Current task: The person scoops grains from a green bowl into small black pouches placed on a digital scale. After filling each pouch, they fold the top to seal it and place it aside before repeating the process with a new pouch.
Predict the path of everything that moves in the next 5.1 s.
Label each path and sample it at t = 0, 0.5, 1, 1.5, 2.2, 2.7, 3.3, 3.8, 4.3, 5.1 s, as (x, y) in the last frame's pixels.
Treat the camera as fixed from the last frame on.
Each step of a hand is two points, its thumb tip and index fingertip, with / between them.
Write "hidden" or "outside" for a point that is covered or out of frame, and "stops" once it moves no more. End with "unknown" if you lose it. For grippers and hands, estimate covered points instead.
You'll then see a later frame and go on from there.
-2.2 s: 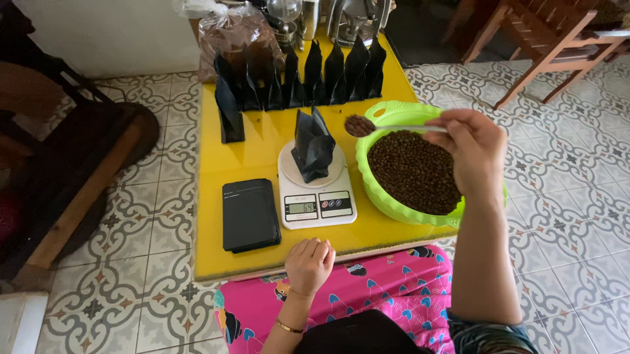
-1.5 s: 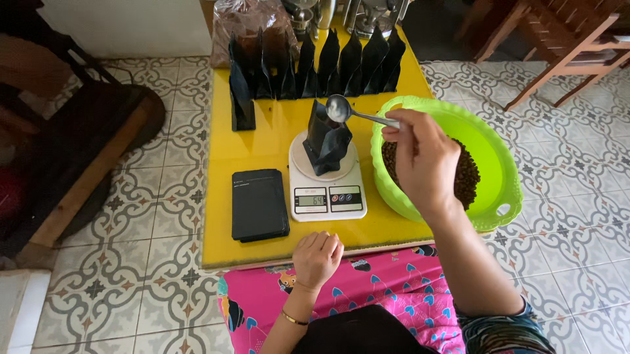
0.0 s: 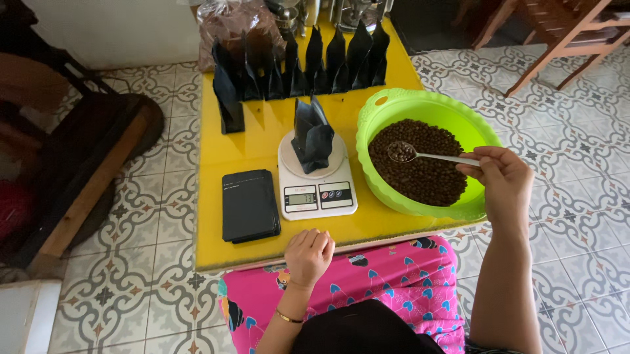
metal spoon: (431, 156) (419, 133) (358, 102) (349, 108) (417, 175) (421, 171) (433, 149) (368, 105) (351, 107) (379, 116)
right hand: (483, 159)/(475, 152) (479, 134)/(470, 128) (416, 93)/(407, 86) (395, 119)/(377, 111) (456, 183)/(439, 177) (472, 177)/(463, 171) (492, 157)/(483, 148) (430, 105)/(421, 95) (403, 113)/(390, 104) (438, 125)/(429, 122)

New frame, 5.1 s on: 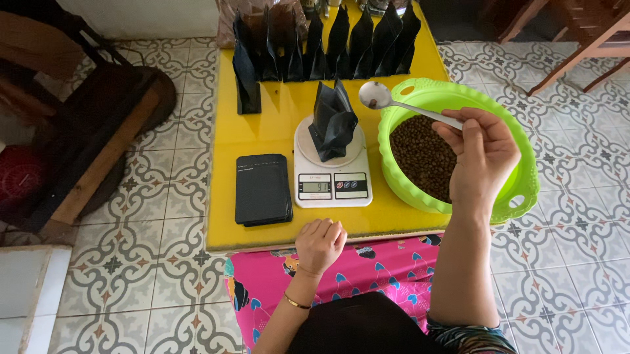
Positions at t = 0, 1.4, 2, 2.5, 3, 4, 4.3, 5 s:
metal spoon: (406, 106) (455, 153) (400, 93) (380, 91) (380, 95) (382, 106) (437, 140) (441, 163)
right hand: (470, 120)/(460, 116) (514, 165)/(505, 154) (467, 101)/(458, 90) (438, 99)/(425, 89) (442, 100)/(433, 92) (433, 127)/(417, 117) (482, 148)/(468, 139) (495, 165)/(485, 158)

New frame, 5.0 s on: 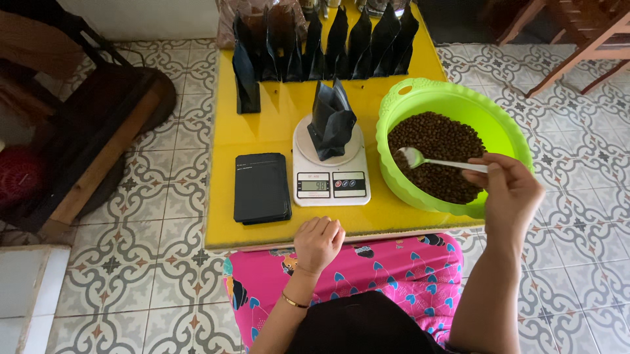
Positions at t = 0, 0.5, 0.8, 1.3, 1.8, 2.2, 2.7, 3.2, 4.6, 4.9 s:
metal spoon: (439, 162) (449, 137) (404, 98) (379, 92) (385, 91) (402, 101) (439, 177) (439, 183) stops
black pouch: (332, 123) (332, 123) (332, 123) (332, 123) (332, 123) (332, 123) (332, 123) (332, 123) (347, 209) (352, 216)
left hand: (333, 220)/(332, 236) (333, 220)/(331, 237) (333, 220)/(332, 238) (336, 222)/(334, 236) (337, 222)/(333, 236) (334, 222)/(332, 235) (334, 220)/(333, 235) (335, 219)/(331, 236) (344, 234)/(290, 195) (360, 235)/(335, 207)
right hand: (492, 164)/(482, 157) (514, 146)/(506, 140) (466, 104)/(459, 97) (436, 97)/(426, 89) (447, 98)/(440, 89) (468, 107)/(461, 104) (470, 198)/(453, 187) (442, 217)/(429, 210) (357, 222)/(367, 198) (366, 225)/(384, 199)

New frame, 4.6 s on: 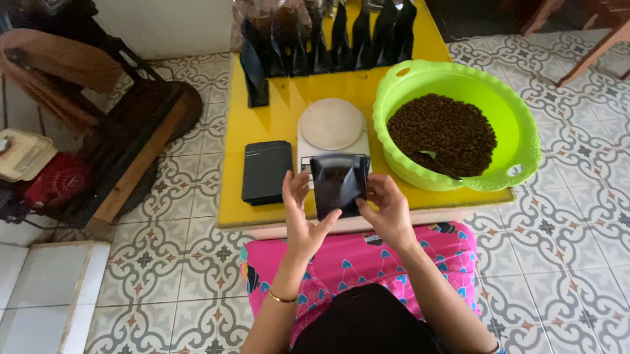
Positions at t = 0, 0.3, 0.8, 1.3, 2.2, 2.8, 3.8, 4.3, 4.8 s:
black pouch: (340, 185) (345, 192) (347, 190) (343, 188) (349, 194) (354, 190) (355, 194) stops
left hand: (338, 210)/(286, 173) (356, 213)/(331, 187) (347, 218)/(333, 190) (353, 213)/(337, 195) (353, 217)/(341, 194) (354, 209)/(341, 195) (348, 182)/(343, 177) (354, 186)/(349, 178) (353, 183)/(352, 181)
right hand: (356, 202)/(364, 179) (364, 205)/(380, 179) (361, 210)/(371, 206) (362, 200)/(364, 192) (357, 216)/(372, 191) (345, 209)/(360, 192) (357, 183)/(361, 176) (357, 181)/(360, 178) (356, 185)/(359, 184)

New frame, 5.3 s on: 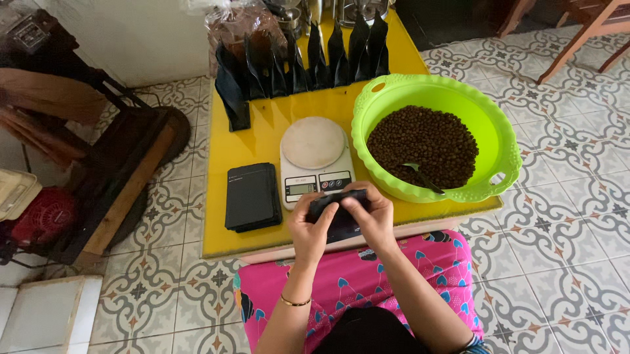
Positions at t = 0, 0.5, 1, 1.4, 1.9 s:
black pouch: (339, 215) (337, 214) (339, 214) (337, 215) (304, 170)
left hand: (335, 203)/(330, 204) (316, 201)/(326, 213) (335, 203)/(330, 203) (309, 205)/(323, 215) (281, 213)/(298, 207)
right hand: (341, 198)/(344, 195) (349, 195)/(347, 201) (338, 201)/(342, 196) (351, 197)/(349, 207) (317, 157)/(348, 176)

